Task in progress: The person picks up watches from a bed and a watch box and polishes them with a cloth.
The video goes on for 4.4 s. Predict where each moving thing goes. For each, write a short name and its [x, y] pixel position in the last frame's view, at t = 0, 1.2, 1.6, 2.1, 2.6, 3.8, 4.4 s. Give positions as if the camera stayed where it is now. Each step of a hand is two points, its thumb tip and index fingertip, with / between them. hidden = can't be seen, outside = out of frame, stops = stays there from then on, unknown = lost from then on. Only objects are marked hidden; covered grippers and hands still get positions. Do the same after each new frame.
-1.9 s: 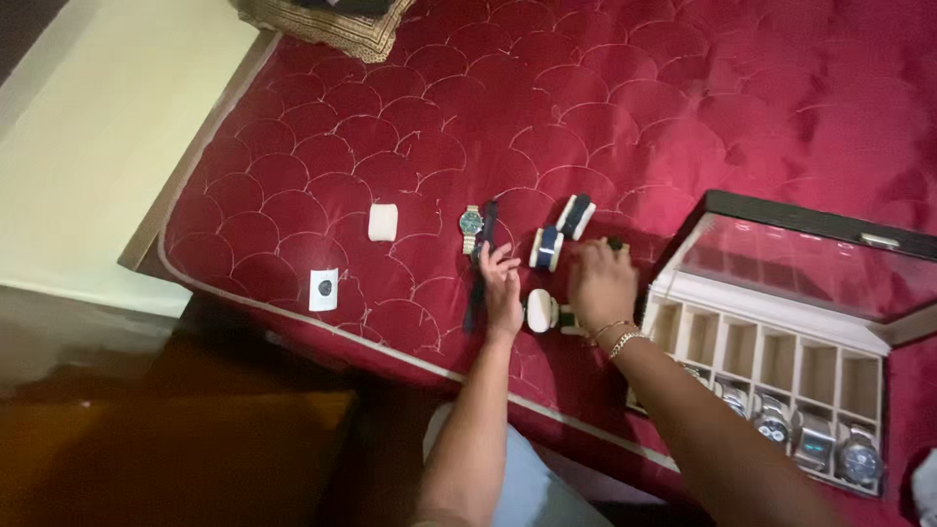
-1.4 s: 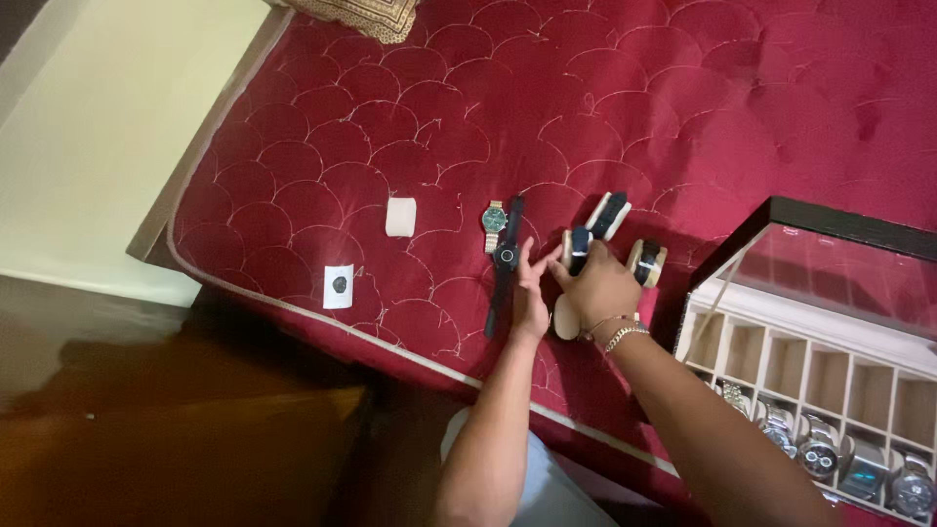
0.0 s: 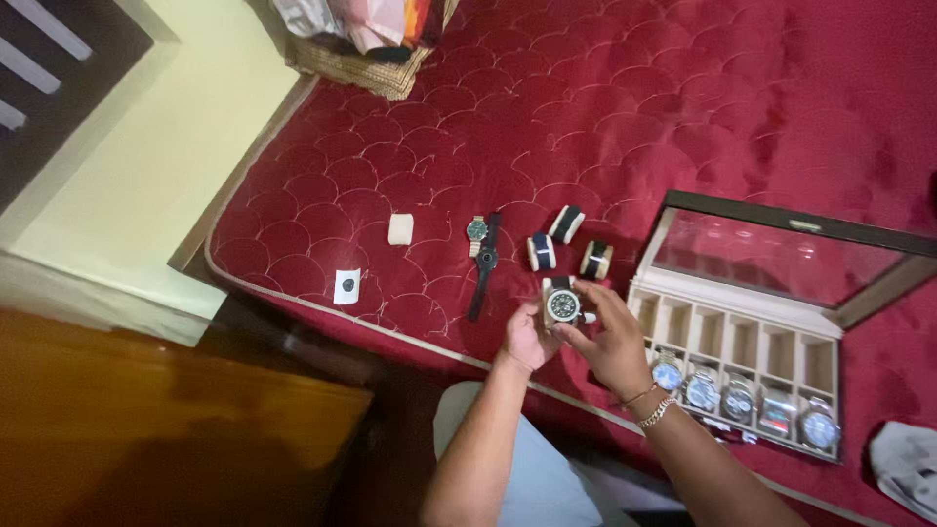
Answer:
black-strap watch with silver case: [562, 305] [743, 404] [716, 429] [730, 445] [732, 439] [725, 437] [743, 467]
cream watch cushion: [558, 299] [743, 434] [740, 426] [702, 441] [722, 447] [717, 454] [740, 477]
left hand: [539, 302]/[565, 292] [685, 386]/[722, 381] [696, 395]/[704, 372] [673, 403]/[703, 394] [700, 439]/[694, 382] [675, 408]/[694, 385] [695, 452]/[709, 402]
right hand: [557, 330]/[578, 281] [725, 459]/[774, 392] [748, 473]/[763, 457] [760, 457]/[766, 426] [747, 473]/[770, 445] [741, 471]/[769, 454] [761, 504]/[791, 478]

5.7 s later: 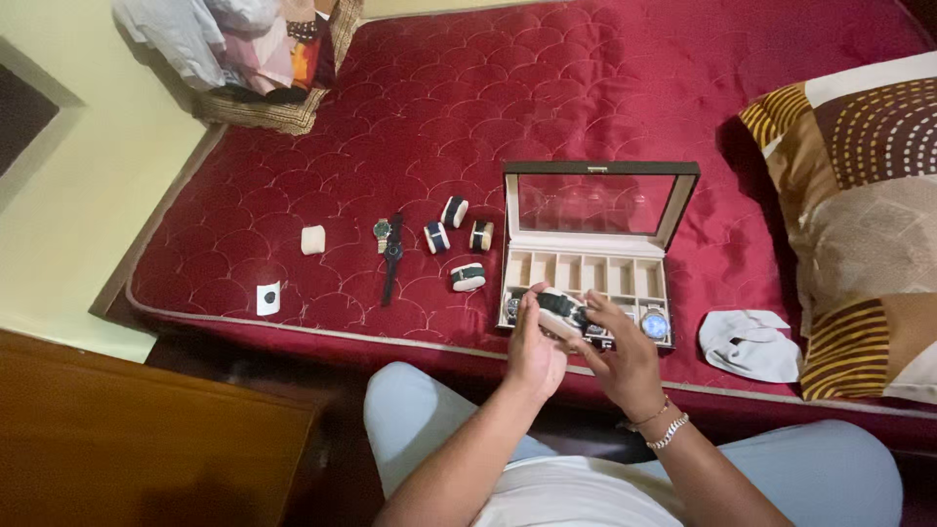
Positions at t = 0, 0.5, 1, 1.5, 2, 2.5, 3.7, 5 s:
black-strap watch with silver case: [562, 310] [588, 312] [603, 327] [607, 339] [596, 348] [597, 347] [582, 359] [536, 335]
cream watch cushion: [559, 319] [586, 314] [600, 342] hidden hidden hidden [595, 368] [572, 361]
left hand: [524, 300]/[543, 286] [566, 309]/[567, 287] [594, 331]/[591, 326] [590, 341]/[584, 333] [577, 348]/[575, 344] [583, 363]/[581, 345] [589, 374]/[582, 344] [546, 326]/[545, 325]
right hand: [573, 344]/[592, 315] [604, 335]/[618, 313] [608, 346]/[611, 327] [603, 361]/[601, 342] [604, 367]/[597, 353] [603, 372]/[598, 357] [601, 384]/[608, 338] [568, 384]/[579, 339]

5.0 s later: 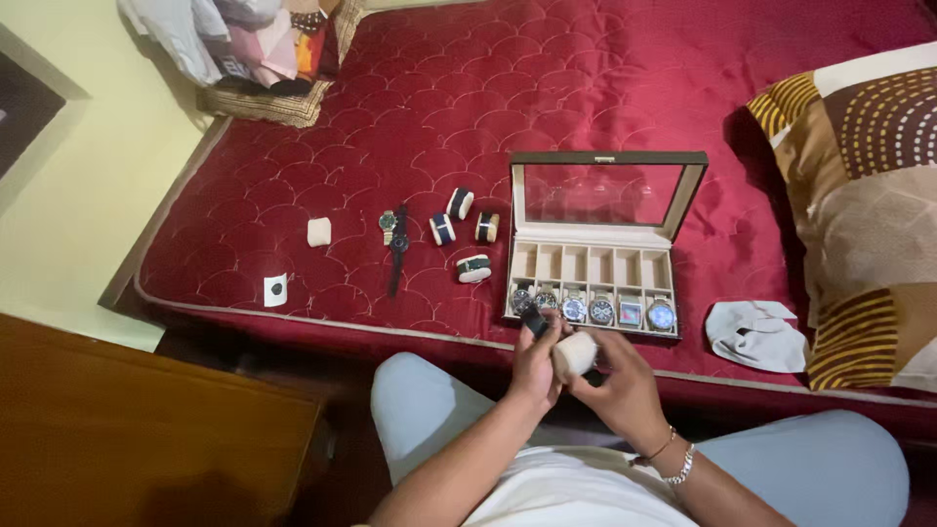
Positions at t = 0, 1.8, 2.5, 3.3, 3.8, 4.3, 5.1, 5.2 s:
black-strap watch with silver case: [540, 328] [491, 320] [591, 332] [604, 339] [604, 344] [601, 341] [595, 357] [597, 358]
cream watch cushion: [575, 354] hidden [487, 313] stops
left hand: [550, 320]/[549, 318] [482, 308]/[480, 290] [572, 285]/[595, 290] [576, 276]/[602, 301] [571, 281]/[584, 308] [526, 304]/[599, 316] [594, 326]/[604, 314] [599, 331]/[609, 318]
right hand: [572, 377]/[583, 332] [511, 328]/[504, 313] [602, 393]/[589, 381] [602, 346]/[597, 344] [601, 357]/[600, 342] [602, 356]/[596, 356] [714, 353]/[745, 326] [725, 358]/[745, 334]

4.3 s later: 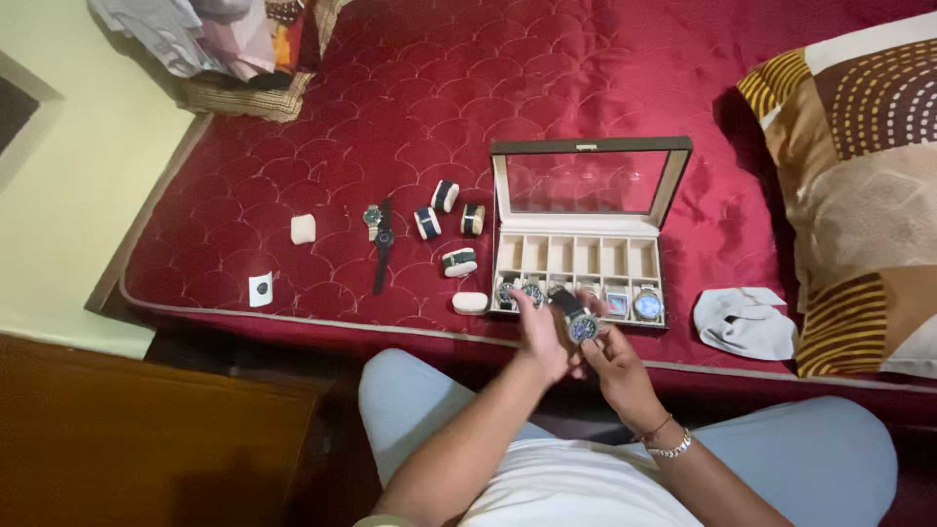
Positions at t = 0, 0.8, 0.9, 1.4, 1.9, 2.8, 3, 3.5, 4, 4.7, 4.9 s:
black-strap watch with silver case: [583, 328] [577, 344] [579, 345] [587, 353] [604, 314] [586, 361] [589, 362] [606, 335] [599, 337] [606, 363] [604, 369]
white polishing cloth: [744, 324] [747, 320] [745, 321] [686, 354] [608, 357] [669, 341] [665, 345] [638, 352] [630, 361] [645, 349] [660, 330]
left hand: [507, 292]/[580, 303] [575, 313]/[586, 301] [581, 318]/[590, 305] [593, 330]/[605, 313] [578, 331]/[597, 313] [547, 318]/[607, 315] [549, 324]/[615, 315] [590, 337]/[607, 310] [609, 336]/[599, 323] [624, 363]/[629, 339] [622, 360]/[627, 352]
right hand: [584, 343]/[579, 342] [697, 337]/[728, 309] [709, 342]/[729, 318] [708, 330]/[709, 310] [594, 347]/[610, 323] [702, 317]/[673, 319] [720, 318]/[691, 306] [637, 331]/[636, 313] [623, 341]/[627, 326] [640, 326]/[651, 316] [643, 335]/[654, 310]

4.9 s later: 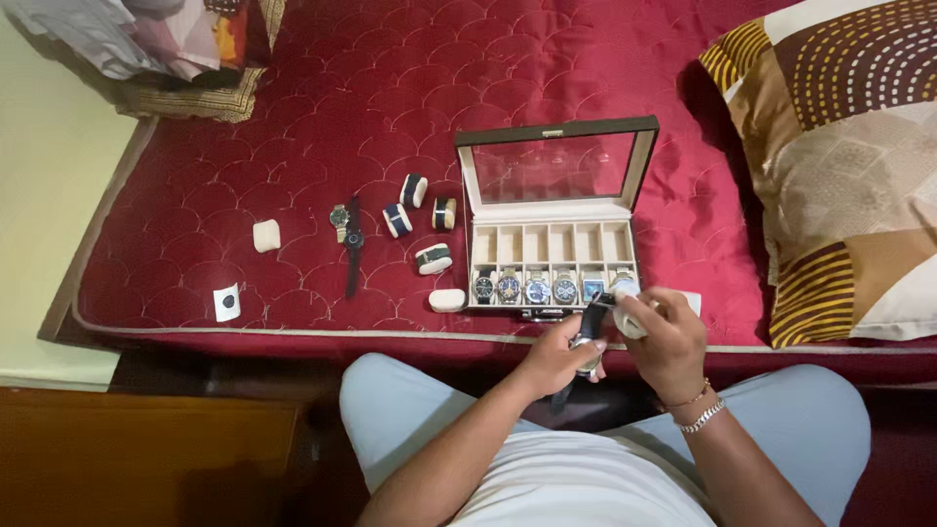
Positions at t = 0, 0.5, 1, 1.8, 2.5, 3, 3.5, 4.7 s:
black-strap watch with silver case: [584, 353] [577, 351] [566, 334] [572, 333] [563, 331] [569, 333] [580, 349] [579, 347]
white polishing cloth: [635, 313] [656, 295] [616, 316] [601, 345] [600, 351] [603, 333] [593, 323] [602, 349]
left hand: [601, 342]/[607, 334] [595, 342]/[601, 314] [578, 318]/[581, 302] [591, 345]/[590, 294] [576, 347]/[571, 286] [584, 349]/[569, 283] [590, 365]/[577, 281] [592, 343]/[594, 336]
right hand: [619, 318]/[629, 292] [622, 304]/[616, 283] [629, 277]/[619, 283] [583, 324]/[579, 337] [597, 320]/[588, 312] [617, 323]/[607, 308] [601, 331]/[597, 312] [602, 307]/[588, 316]

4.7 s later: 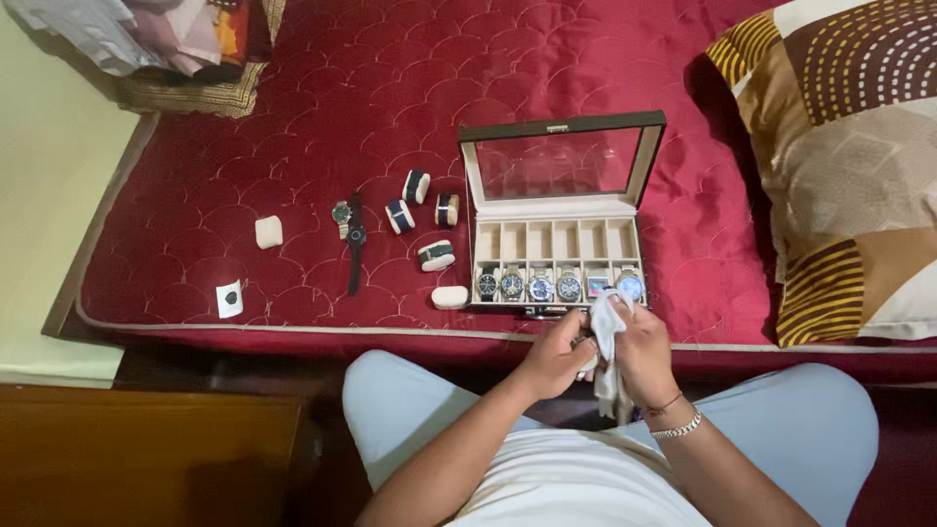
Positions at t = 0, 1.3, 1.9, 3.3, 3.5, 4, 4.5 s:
black-strap watch with silver case: [584, 344] [580, 335] [572, 342] [588, 330] [583, 321] [580, 329] [576, 328]
white polishing cloth: [608, 347] [608, 340] [619, 354] [604, 333] [609, 337] [594, 324] [594, 335]
left hand: [597, 340]/[599, 334] [590, 334]/[599, 309] [575, 318]/[586, 309] [587, 334]/[585, 329] [589, 327]/[585, 335] [585, 324]/[590, 331] [578, 319]/[589, 319]
right hand: [607, 304]/[593, 314] [605, 314]/[600, 301] [651, 294]/[616, 305] [592, 316]/[596, 299] [619, 301]/[619, 291] [598, 328]/[589, 306] [597, 329]/[590, 308]

